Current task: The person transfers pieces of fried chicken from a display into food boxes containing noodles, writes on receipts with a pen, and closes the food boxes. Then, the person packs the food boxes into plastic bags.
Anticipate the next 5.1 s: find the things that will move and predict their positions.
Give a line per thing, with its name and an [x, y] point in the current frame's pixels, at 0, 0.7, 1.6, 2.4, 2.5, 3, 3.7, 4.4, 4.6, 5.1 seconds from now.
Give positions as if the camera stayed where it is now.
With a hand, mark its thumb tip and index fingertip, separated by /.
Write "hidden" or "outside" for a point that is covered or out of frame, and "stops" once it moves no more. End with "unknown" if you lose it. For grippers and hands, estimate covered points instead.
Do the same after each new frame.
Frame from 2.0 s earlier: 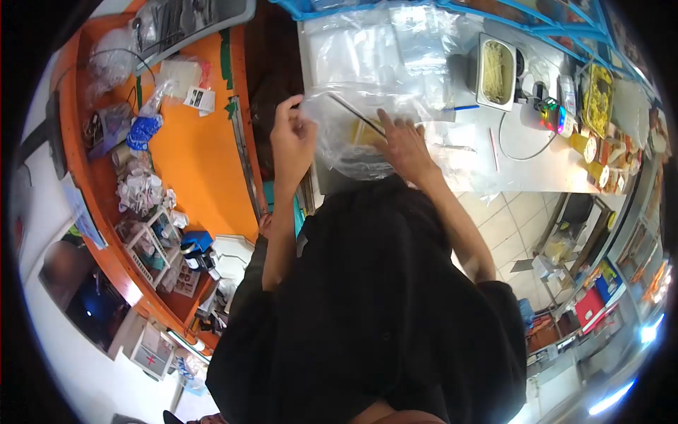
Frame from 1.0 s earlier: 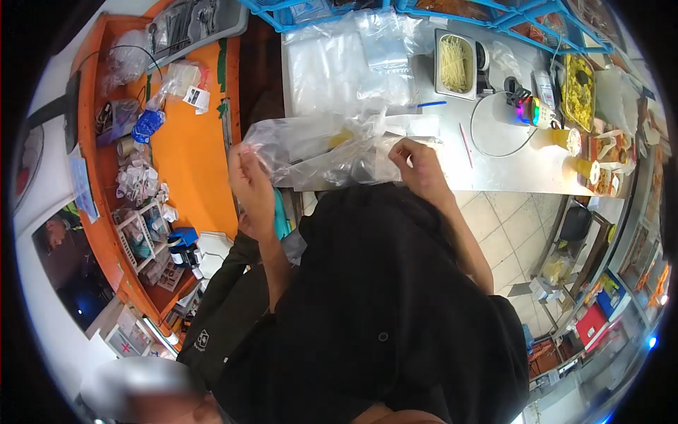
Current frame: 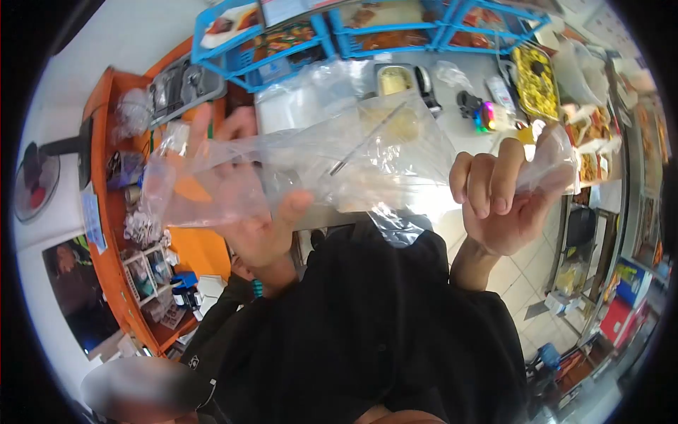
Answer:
clear plastic drink bag: [366, 159] [487, 160] [468, 155] [487, 195] [488, 197] [463, 127] [434, 175] [432, 179] [429, 181] [440, 179]
cup of yellow drink: [394, 132] [448, 180] [439, 180] [464, 216] [465, 233] [434, 140] [433, 186] [432, 184] [430, 186] [425, 191]
wrapped black straw: [366, 141] [482, 172] hidden hidden hidden hidden hidden hidden hidden hidden
thin pale twist tie: hidden hidden hidden hidden hidden hidden hidden [444, 147] [443, 153] [443, 170]
left hand: [310, 188]/[191, 129] [472, 175]/[468, 128] [475, 186]/[468, 148] [505, 192]/[502, 194] [507, 189]/[504, 192] [449, 157]/[457, 141] [439, 188]/[437, 174] [431, 189]/[428, 175] [431, 190]/[429, 176] [442, 189]/[444, 177]
right hand: [571, 184]/[553, 132] [488, 158]/[491, 153] [475, 167]/[475, 159] [487, 153]/[456, 174] [484, 160]/[455, 173] [492, 194]/[493, 186] [395, 97]/[397, 97] [439, 129]/[441, 132] [441, 175]/[441, 171] [455, 177]/[453, 173]

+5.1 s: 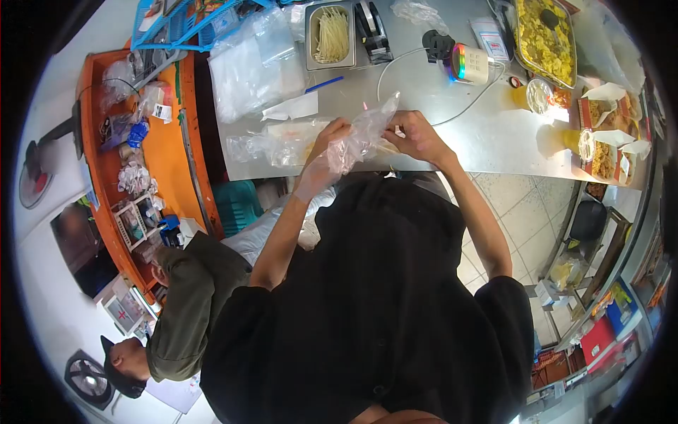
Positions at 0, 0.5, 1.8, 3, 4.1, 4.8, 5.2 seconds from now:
clear plastic drink bag: [360, 138] [347, 126] [355, 133] [351, 138] [354, 140] [352, 153] [349, 147]
cup of yellow drink: [387, 144] hidden [388, 117] [386, 118] [380, 125] [374, 139] [373, 130]
thin pale twist tie: [367, 126] [363, 147] [366, 143] [367, 138] hidden hidden hidden
left hand: [358, 150]/[362, 135] [350, 136]/[355, 133] [354, 135]/[356, 130] [360, 141]/[365, 140] [341, 141]/[348, 139] [339, 154]/[335, 129] [344, 168]/[344, 152]
right hand: [385, 135]/[384, 131] [371, 135]/[367, 121] [370, 136]/[381, 117] [368, 136]/[375, 124] [423, 148]/[421, 142] [353, 74]/[355, 71] [334, 48]/[334, 45]

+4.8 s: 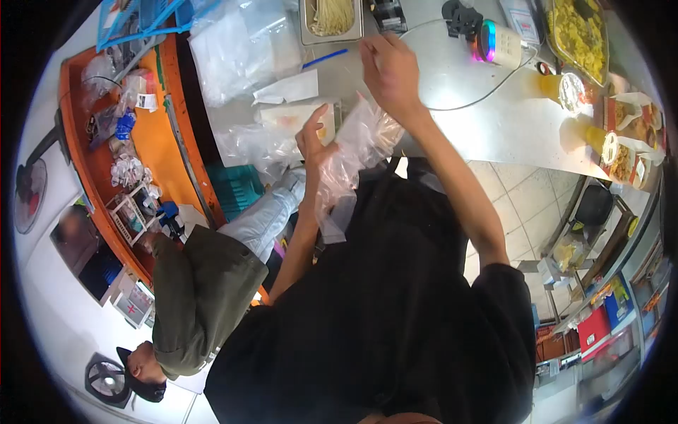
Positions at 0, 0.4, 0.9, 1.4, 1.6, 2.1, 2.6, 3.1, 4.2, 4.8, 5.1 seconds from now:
clear plastic drink bag: [360, 143] [357, 137] [356, 131] [357, 138] [354, 149] [350, 147] [351, 144] [346, 147] [355, 144] stops
cup of yellow drink: [387, 127] [386, 118] [387, 116] [386, 122] [383, 132] hidden hidden hidden [392, 106] stops
thin pale twist tie: hidden hidden hidden outside [357, 94] hidden hidden hidden [368, 152] [368, 149] [367, 145]
left hand: [346, 144]/[339, 116] [351, 163]/[351, 142] [354, 150]/[350, 143] [346, 147]/[344, 146] [349, 150]/[346, 150] [346, 158]/[345, 137] [351, 160]/[353, 137] [336, 149]/[336, 134] [345, 137]/[356, 132] [350, 139]/[356, 133] [346, 135]/[355, 130]
right hand: [362, 50]/[364, 47] [335, 17]/[335, 13] [341, 11]/[341, 10] outside [367, 79]/[367, 78] [365, 133]/[359, 126] [367, 132]/[366, 126] [359, 128]/[355, 119] [372, 148]/[374, 121] [370, 144]/[370, 125] [371, 144]/[370, 125]

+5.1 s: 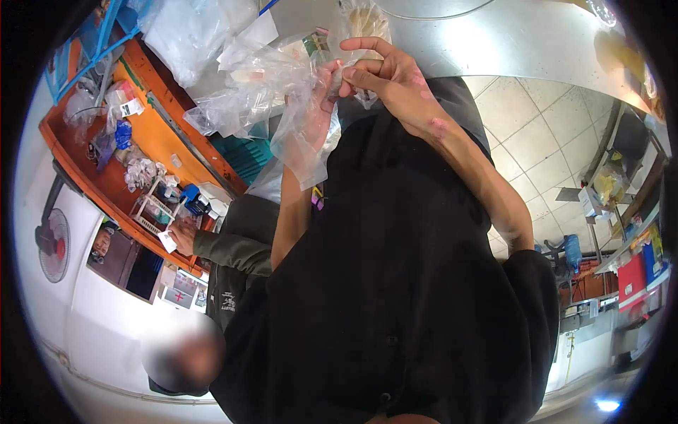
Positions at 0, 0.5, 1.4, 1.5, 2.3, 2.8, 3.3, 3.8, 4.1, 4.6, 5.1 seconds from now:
clear plastic drink bag: [332, 74] [332, 77] [335, 78] [334, 78] [340, 65] [337, 62] [326, 68] [277, 103] [267, 90] [263, 88] [237, 94]
cup of yellow drink: [367, 23] [367, 25] [371, 26] [373, 28] hidden hidden hidden [340, 33] stops
food box in clear plastic bag: [263, 77] [263, 77] [263, 77] [263, 77] [263, 77] [263, 77] [263, 77] [263, 77] [263, 77] [258, 87] [259, 93]
left hand: [317, 71]/[331, 61] [320, 72]/[333, 63] [351, 83]/[342, 79] [349, 84]/[344, 79] [356, 79]/[335, 54] [349, 80]/[335, 55] [356, 107]/[331, 64] [222, 113]/[195, 108] [219, 116]/[196, 99] [197, 102]/[209, 91] [178, 98]/[196, 94]
right hand: [346, 74]/[343, 51] [347, 74]/[345, 52] [360, 70]/[359, 68] [360, 71]/[358, 70] [362, 49]/[358, 53] [362, 42]/[355, 38] [281, 8]/[275, 24] [252, 106]/[243, 101] [222, 111]/[217, 102] [222, 70]/[236, 70] [296, 122]/[275, 102]

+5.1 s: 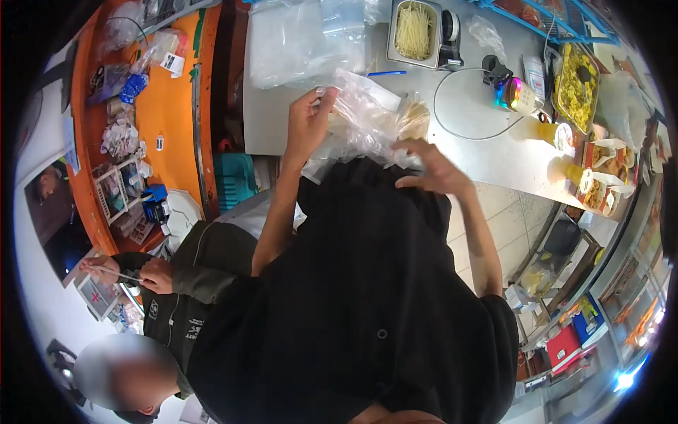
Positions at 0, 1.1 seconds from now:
clear plastic drink bag: [381, 125] [396, 128]
food box in clear plastic bag: [350, 132] [343, 108]
left hand: [334, 91]/[338, 101] [381, 110]/[386, 110]
right hand: [402, 166]/[398, 146] [415, 105]/[405, 109]

